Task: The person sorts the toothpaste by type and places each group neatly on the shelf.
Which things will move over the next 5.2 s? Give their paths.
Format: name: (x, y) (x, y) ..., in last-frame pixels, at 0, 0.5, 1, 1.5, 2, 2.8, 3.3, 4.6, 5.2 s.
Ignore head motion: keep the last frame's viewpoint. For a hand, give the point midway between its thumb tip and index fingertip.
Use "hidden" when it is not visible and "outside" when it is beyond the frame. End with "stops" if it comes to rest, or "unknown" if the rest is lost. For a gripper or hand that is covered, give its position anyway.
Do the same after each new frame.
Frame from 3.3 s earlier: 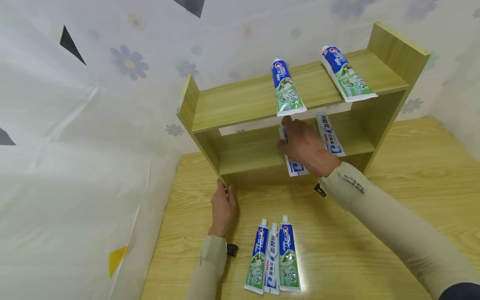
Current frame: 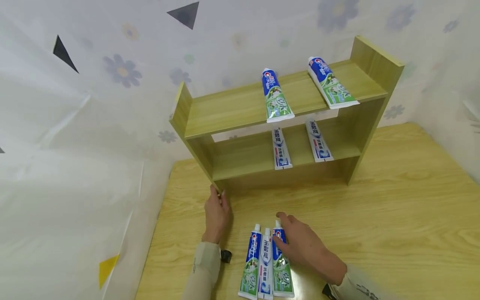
blue and green toothpaste tube: (281, 259) (282, 261) (291, 265) (293, 265) (292, 255) (290, 232) (278, 207) (237, 134) (227, 111)
right hand: (278, 226) (276, 234) (280, 241) (283, 240) (282, 231) (281, 209) (268, 184) (223, 107) (216, 87)

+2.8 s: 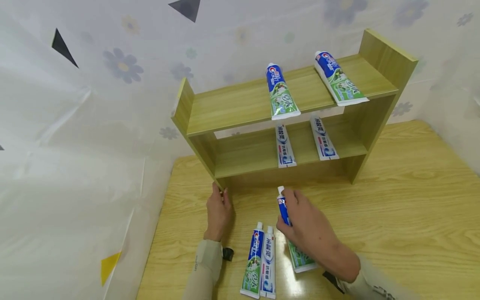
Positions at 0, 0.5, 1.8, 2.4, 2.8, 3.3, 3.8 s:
blue and green toothpaste tube: (293, 232) (282, 206) (241, 131) (231, 107) (235, 104) stops
right hand: (285, 208) (272, 182) (227, 104) (219, 82) (225, 82) (231, 84) (231, 74)

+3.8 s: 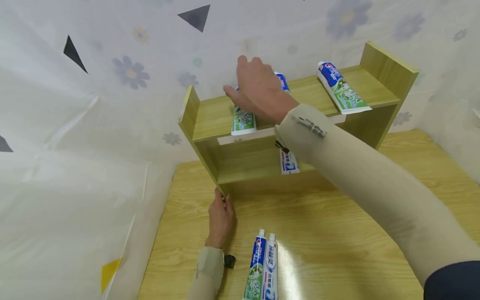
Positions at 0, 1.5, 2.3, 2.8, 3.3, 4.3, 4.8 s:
white and blue toothpaste tube: (271, 270) (271, 270) (271, 270) (271, 271) (279, 272) (283, 270) (281, 256)
right hand: (237, 82) (271, 170) (271, 243) (266, 248) (267, 250) (272, 244) (270, 229)

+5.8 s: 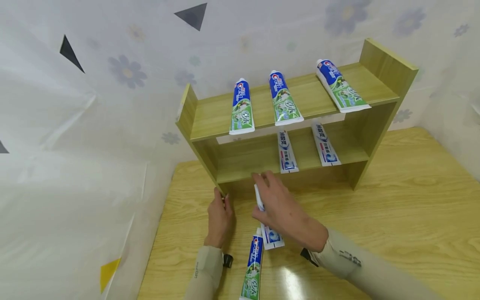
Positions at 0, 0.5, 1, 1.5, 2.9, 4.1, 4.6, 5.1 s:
white and blue toothpaste tube: (267, 217) (259, 200) (255, 190) (251, 175) (244, 161) stops
right hand: (257, 190) (250, 176) (245, 169) (241, 156) (236, 146) (242, 138) (237, 204) (250, 229)

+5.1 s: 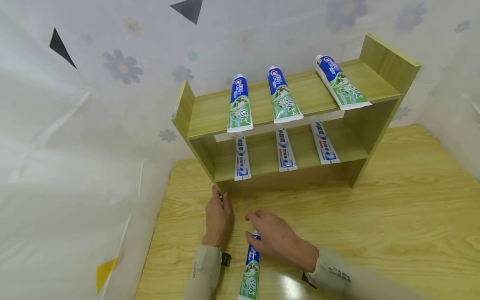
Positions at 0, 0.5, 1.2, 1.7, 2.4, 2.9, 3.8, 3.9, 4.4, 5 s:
blue and green toothpaste tube: (251, 265) (251, 266) (259, 266) (261, 267) (261, 257) (251, 235) (242, 205) (240, 200) (236, 188) (222, 165)
right hand: (249, 228) (247, 247) (252, 256) (254, 259) (250, 243) (240, 223) (228, 193) (226, 189) (221, 177) (206, 152)

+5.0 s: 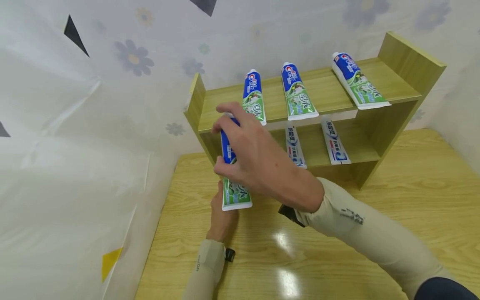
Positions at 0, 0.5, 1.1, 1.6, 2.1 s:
blue and green toothpaste tube: (234, 160) (225, 126) (215, 112) (211, 105) (209, 103)
right hand: (218, 147) (210, 111) (203, 93) (203, 86) (206, 87)

